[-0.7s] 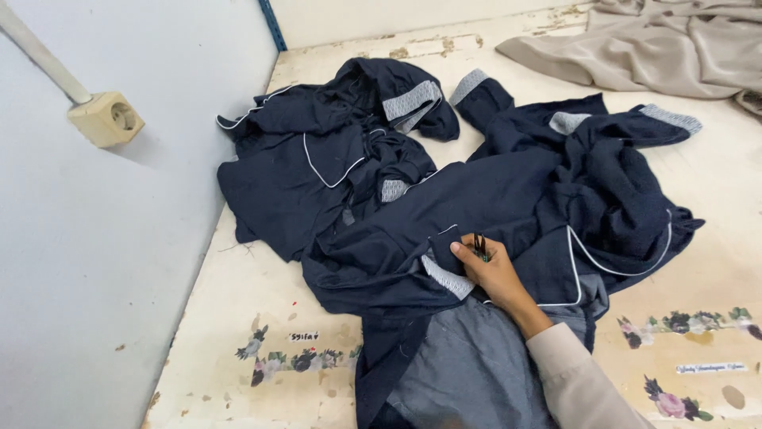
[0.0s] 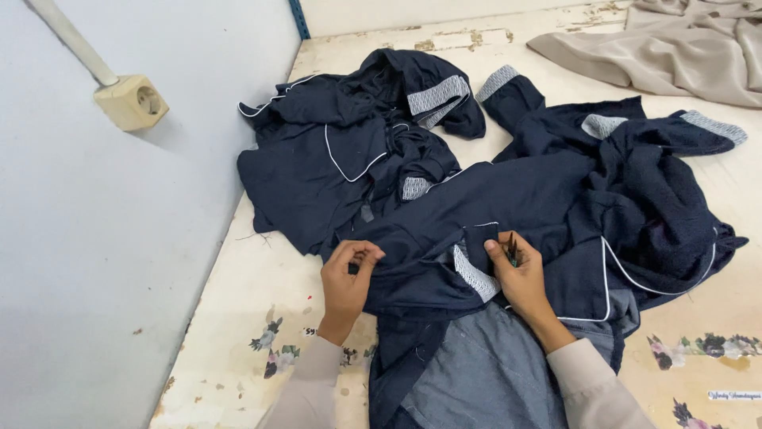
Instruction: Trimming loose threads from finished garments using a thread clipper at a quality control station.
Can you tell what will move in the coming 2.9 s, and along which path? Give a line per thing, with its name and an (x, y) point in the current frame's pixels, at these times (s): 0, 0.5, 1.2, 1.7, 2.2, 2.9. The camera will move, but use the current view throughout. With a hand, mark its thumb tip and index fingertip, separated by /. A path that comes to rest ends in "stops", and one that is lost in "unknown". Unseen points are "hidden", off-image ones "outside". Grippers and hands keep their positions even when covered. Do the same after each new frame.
black thread clipper: (512, 250) (509, 253) (506, 266) (461, 320) (494, 282) (555, 240)
left hand: (380, 254)/(383, 253) (317, 237)/(322, 232) (455, 311)/(440, 274) (438, 302)/(424, 264) (439, 297)/(422, 268) (440, 302)/(425, 278)
right hand: (488, 243)/(496, 253) (487, 245)/(498, 261) (486, 250)/(495, 234) (441, 298)/(438, 291) (491, 279)/(482, 271) (556, 248)/(560, 223)

